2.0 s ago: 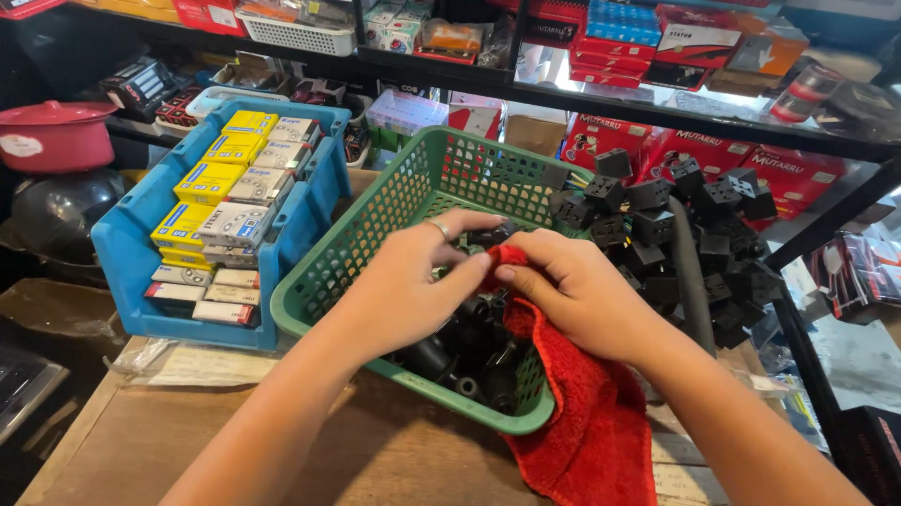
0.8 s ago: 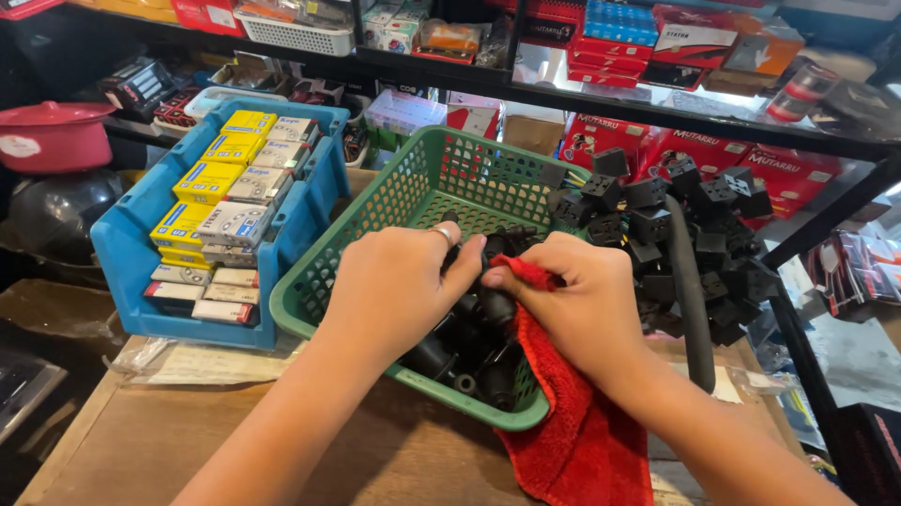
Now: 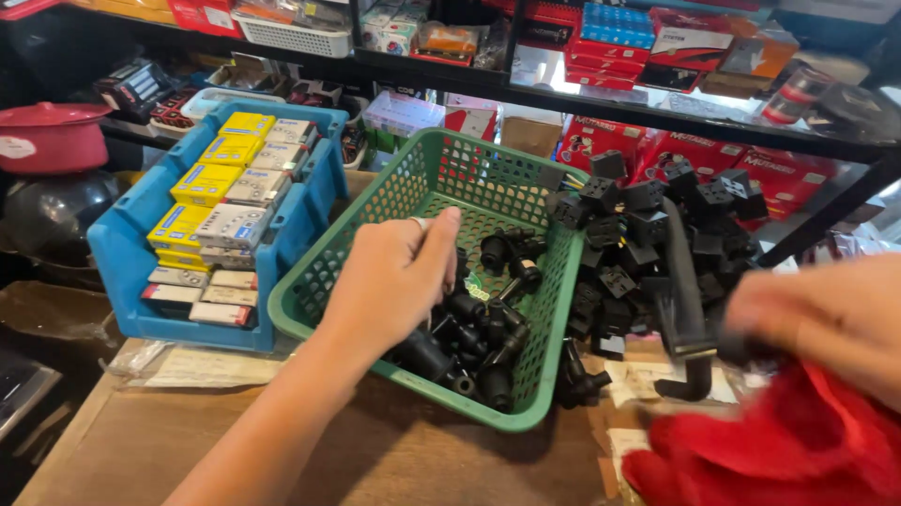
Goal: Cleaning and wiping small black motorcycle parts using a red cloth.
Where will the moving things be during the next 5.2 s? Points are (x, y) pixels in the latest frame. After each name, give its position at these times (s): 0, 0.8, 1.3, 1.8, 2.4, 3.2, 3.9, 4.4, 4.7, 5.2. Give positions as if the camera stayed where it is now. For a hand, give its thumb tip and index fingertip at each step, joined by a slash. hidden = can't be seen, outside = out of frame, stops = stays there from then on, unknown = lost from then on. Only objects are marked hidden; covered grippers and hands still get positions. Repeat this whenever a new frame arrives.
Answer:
red cloth: (774, 447) (729, 440) (621, 377) (595, 412) (588, 398) (599, 389) (600, 403) (608, 413) (600, 401) (597, 396)
black spark plug cap: (741, 346) (613, 371) hidden hidden hidden hidden hidden hidden hidden hidden
black spark plug cap: hidden hidden hidden hidden (469, 258) (464, 257) (464, 256) (472, 260) (477, 234) (466, 241)
left hand: (456, 212)/(447, 290) (456, 224)/(450, 287) (456, 302)/(476, 242) (470, 313)/(462, 282) (471, 276)/(472, 206) (490, 288)/(490, 214) (501, 287)/(457, 250) (473, 239)/(448, 262) (450, 210)/(448, 264) (477, 239)/(451, 253)
right hand: (735, 314)/(735, 351) (639, 359)/(632, 354) (600, 209)/(589, 143) (513, 245)/(515, 237) (546, 197)/(537, 205) (511, 257)/(482, 238) (501, 247)/(504, 270) (488, 250)/(474, 258) (509, 221)/(486, 230) (514, 235)/(483, 237)

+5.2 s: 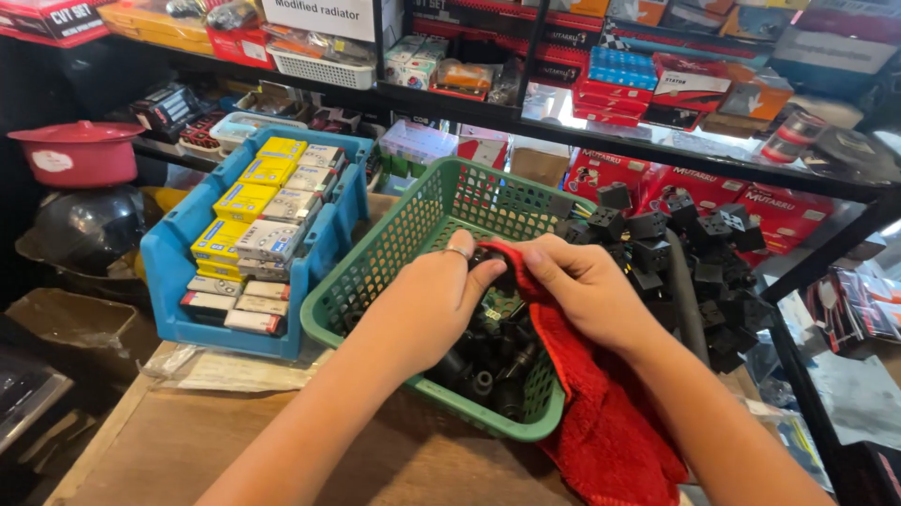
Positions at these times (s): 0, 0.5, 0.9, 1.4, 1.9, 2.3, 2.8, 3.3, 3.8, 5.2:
black spark plug cap: (484, 259) (479, 267) (475, 269) (484, 262) (481, 272) (482, 279) (475, 272) (495, 257) (475, 255) (496, 259)
left hand: (497, 256)/(469, 269) (505, 261)/(473, 274) (498, 262)/(464, 270) (502, 261)/(476, 268) (513, 280)/(471, 276) (515, 288)/(480, 285) (508, 265)/(478, 283) (487, 240)/(461, 274) (476, 244)/(447, 259) (485, 251)/(465, 271)
right hand: (528, 254)/(500, 256) (503, 276)/(488, 287) (514, 262)/(488, 249) (516, 279)/(492, 272) (511, 277)/(497, 272) (512, 312)/(498, 283) (499, 292)/(503, 284) (528, 260)/(495, 252) (519, 264)/(489, 239) (515, 291)/(500, 250)

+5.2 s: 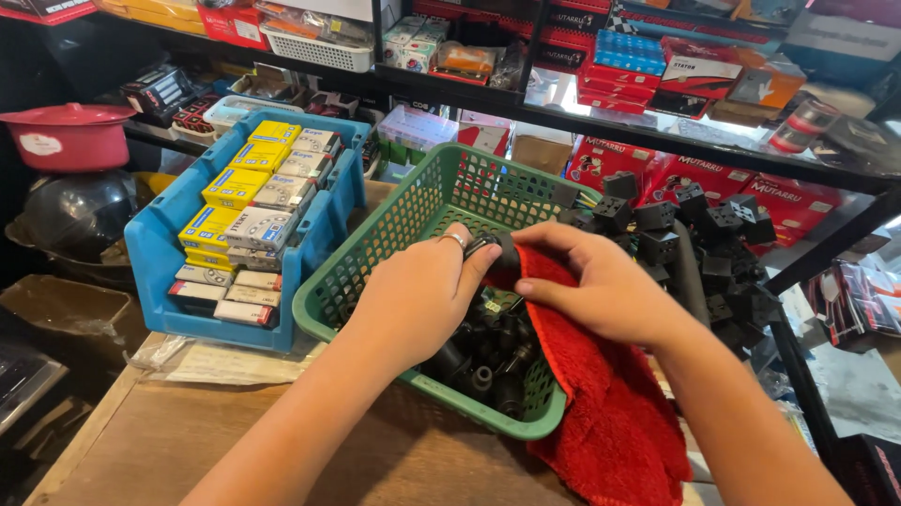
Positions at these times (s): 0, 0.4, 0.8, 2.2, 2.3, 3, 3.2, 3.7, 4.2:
black spark plug cap: (498, 250) (513, 252) (502, 246) (532, 259) (517, 242) (501, 224) (488, 218) (509, 241) (520, 244)
left hand: (487, 242)/(465, 263) (493, 247)/(471, 259) (495, 253)/(468, 255) (502, 253)/(486, 265) (491, 244)/(479, 254) (468, 217)/(456, 254) (456, 216)/(446, 262) (482, 239)/(467, 258) (485, 229)/(466, 284)
right hand: (518, 284)/(503, 242) (543, 242)/(516, 251) (531, 230)/(516, 211) (546, 223)/(576, 289) (555, 214)/(576, 280) (562, 212)/(517, 221) (564, 207)/(511, 213) (550, 223)/(538, 269) (568, 229)/(525, 268)

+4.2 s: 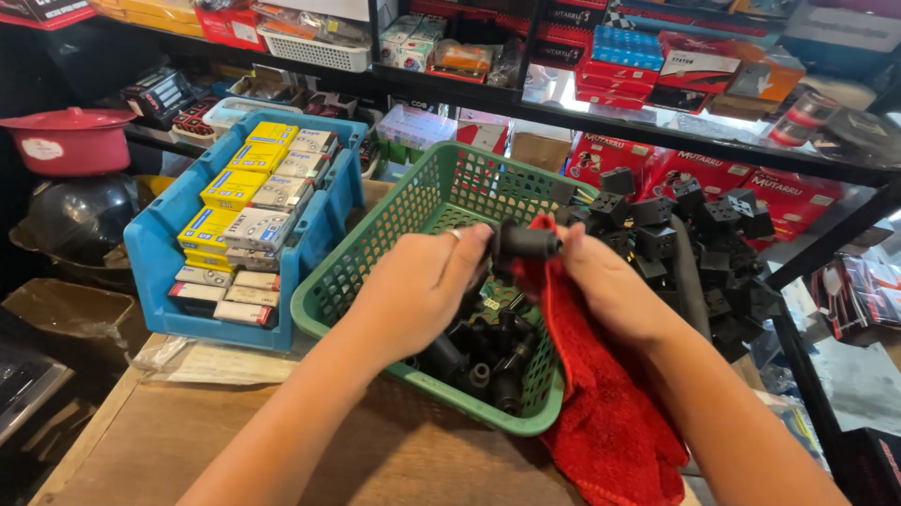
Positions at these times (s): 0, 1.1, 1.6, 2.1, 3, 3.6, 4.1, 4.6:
red cloth: (605, 387) (608, 401) (610, 405) (610, 406) (604, 403) (605, 403) (594, 380) (598, 416)
black spark plug cap: (517, 243) (516, 260) (506, 260) (507, 255) (509, 258) (514, 266) (496, 259) (489, 258)
left hand: (481, 229)/(463, 283) (485, 238)/(455, 296) (481, 231)/(462, 283) (473, 226)/(462, 278) (480, 233)/(463, 279) (482, 243)/(464, 279) (471, 237)/(449, 259) (479, 243)/(451, 259)
right hand: (564, 228)/(522, 267) (552, 249)/(529, 280) (534, 267)/(509, 276) (532, 263)/(515, 285) (524, 266)/(502, 271) (538, 273)/(522, 287) (586, 214)/(574, 209) (495, 275)/(501, 252)

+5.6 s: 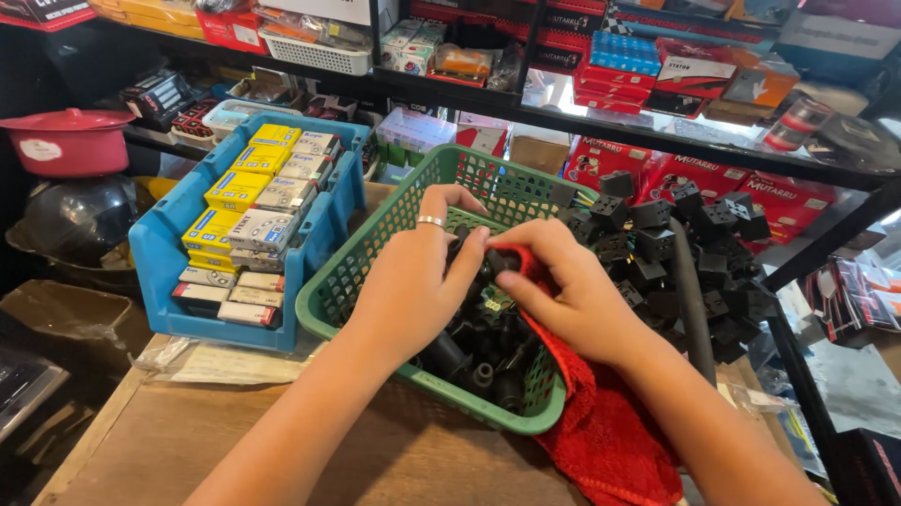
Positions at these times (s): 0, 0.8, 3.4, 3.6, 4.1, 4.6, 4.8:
red cloth: (602, 415) (612, 410) hidden (604, 320) (623, 377) (607, 335) (583, 307)
slim black elbow spark plug cap: hidden hidden (496, 255) (500, 240) (505, 257) (516, 244) (515, 265)
left hand: (477, 233)/(471, 214) (494, 228)/(465, 284) (473, 228)/(491, 218) (464, 215)/(475, 203) (470, 228)/(478, 218) (478, 230)/(485, 219) (495, 251)/(497, 243)
right hand: (508, 270)/(496, 244) (532, 275)/(531, 265) unknown

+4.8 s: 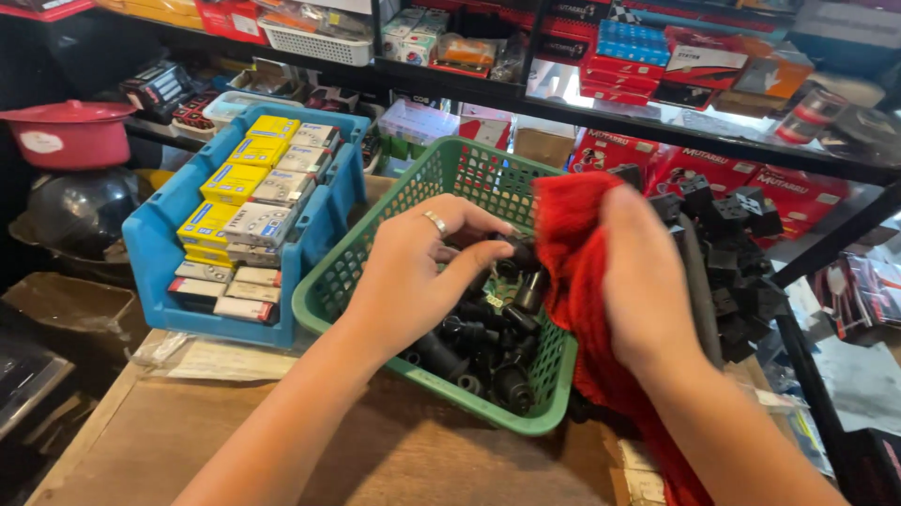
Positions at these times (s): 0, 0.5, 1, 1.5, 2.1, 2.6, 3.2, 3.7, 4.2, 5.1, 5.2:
red cloth: (591, 302) (624, 376) (611, 381) (602, 372) (602, 373) (596, 344) (601, 359) (593, 367) (599, 370) stops
slim black elbow spark plug cap: (522, 259) (512, 256) (505, 249) (505, 246) (510, 248) (505, 226) (517, 268) (500, 265) (506, 251) (490, 262) (489, 263)
left hand: (503, 245)/(504, 236) (502, 248)/(509, 243) (500, 246)/(507, 238) (502, 251)/(508, 241) (536, 308)/(484, 306) (482, 233)/(479, 242) (488, 251)/(483, 282) (483, 249)/(480, 276) (474, 224)/(492, 255) (493, 235)/(480, 267) (490, 234)/(475, 270)
right hand: (619, 193)/(564, 193) (535, 268)/(509, 259) (515, 264)/(503, 280) (526, 252)/(517, 278) (529, 243)/(518, 240) (555, 215)/(535, 221) (553, 225)/(530, 247) (534, 238)/(518, 241) (549, 221)/(530, 273) (496, 284)/(489, 257) (494, 284)/(493, 271)

